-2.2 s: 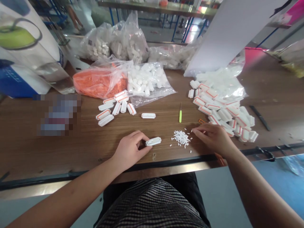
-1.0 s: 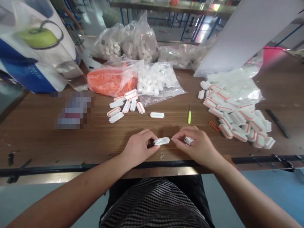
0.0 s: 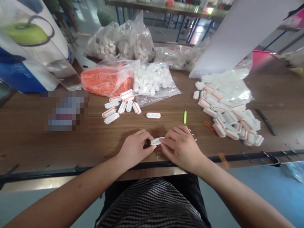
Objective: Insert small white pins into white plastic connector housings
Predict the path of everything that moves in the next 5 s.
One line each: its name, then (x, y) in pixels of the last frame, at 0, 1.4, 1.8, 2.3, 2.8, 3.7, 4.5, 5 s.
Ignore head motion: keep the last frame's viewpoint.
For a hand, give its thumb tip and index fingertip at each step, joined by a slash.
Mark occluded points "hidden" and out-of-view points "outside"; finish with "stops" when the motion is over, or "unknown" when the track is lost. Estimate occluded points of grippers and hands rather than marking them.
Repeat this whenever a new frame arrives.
small white pin: hidden hidden hidden hidden (196, 141) (169, 139) hidden hidden
right hand: (165, 140)/(164, 143) (162, 140)/(162, 145) (161, 139)/(161, 145) (160, 144)/(158, 145) (199, 139)/(197, 142) (173, 138)/(173, 142) (163, 141)/(161, 144) (179, 135)/(176, 137)

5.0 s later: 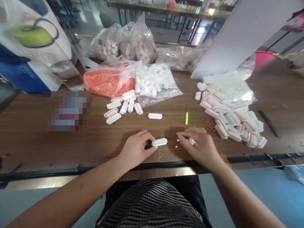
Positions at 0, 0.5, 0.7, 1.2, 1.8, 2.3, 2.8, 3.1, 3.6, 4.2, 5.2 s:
right hand: (181, 136)/(177, 138) (197, 135)/(194, 138) (197, 135)/(194, 138) (197, 135)/(195, 138) (196, 134)/(195, 137) (169, 139)/(170, 144) (164, 139)/(164, 144) (164, 142)/(161, 143) (197, 141)/(196, 144) (201, 142)/(197, 143) (197, 142)/(195, 144)

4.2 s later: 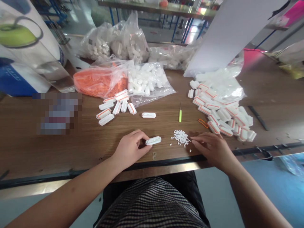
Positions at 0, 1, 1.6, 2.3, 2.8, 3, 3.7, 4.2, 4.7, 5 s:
white plastic connector housing: (153, 141) (153, 141) (152, 142) (159, 148) (159, 150) (158, 151) (158, 150) (157, 148) (157, 147) (157, 145)
small white pin: hidden hidden hidden hidden (171, 147) (164, 149) hidden hidden hidden hidden
left hand: (149, 144)/(149, 143) (149, 144)/(148, 143) (151, 146)/(147, 144) (154, 152)/(154, 151) (158, 154)/(158, 148) (157, 153)/(157, 149) (156, 153)/(157, 149) (155, 151)/(156, 146) (154, 149)/(155, 145) (155, 149)/(154, 144)
right hand: (194, 140)/(191, 140) (191, 140)/(189, 142) (194, 139)/(191, 143) (193, 140)/(191, 143) (176, 147)/(174, 149) (165, 148)/(163, 151) (165, 150)/(159, 149) (181, 141)/(176, 140) (187, 133)/(184, 135) (188, 131)/(186, 134)

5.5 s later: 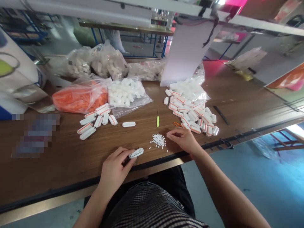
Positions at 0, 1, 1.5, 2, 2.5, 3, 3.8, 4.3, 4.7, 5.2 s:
right hand: (167, 134)/(166, 136) (170, 138)/(170, 142) (141, 150)/(141, 155) (142, 151)/(141, 156) (143, 151)/(142, 155) (142, 153)/(143, 159) (160, 136)/(159, 139) (163, 136)/(162, 139) (167, 133)/(167, 137) (167, 133)/(166, 136)

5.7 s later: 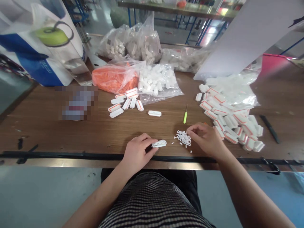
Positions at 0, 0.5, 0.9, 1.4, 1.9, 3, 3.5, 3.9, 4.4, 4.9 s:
right hand: (187, 132)/(186, 135) (164, 142)/(164, 147) (163, 142)/(164, 147) (163, 143)/(164, 148) (165, 145)/(161, 145) (191, 132)/(189, 137) (182, 134)/(181, 137) (166, 141)/(166, 146) (167, 142)/(164, 144) (182, 133)/(180, 135)

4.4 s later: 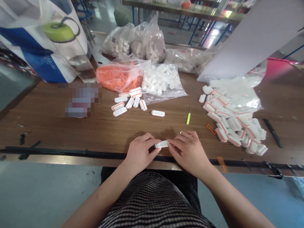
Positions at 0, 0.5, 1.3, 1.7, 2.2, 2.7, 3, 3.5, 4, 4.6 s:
right hand: (170, 142)/(168, 144) (186, 134)/(183, 136) (196, 131)/(196, 136) (194, 132)/(192, 133) (185, 135)/(184, 138) (169, 143)/(167, 146) (169, 145)/(165, 146) (196, 135)/(194, 138) stops

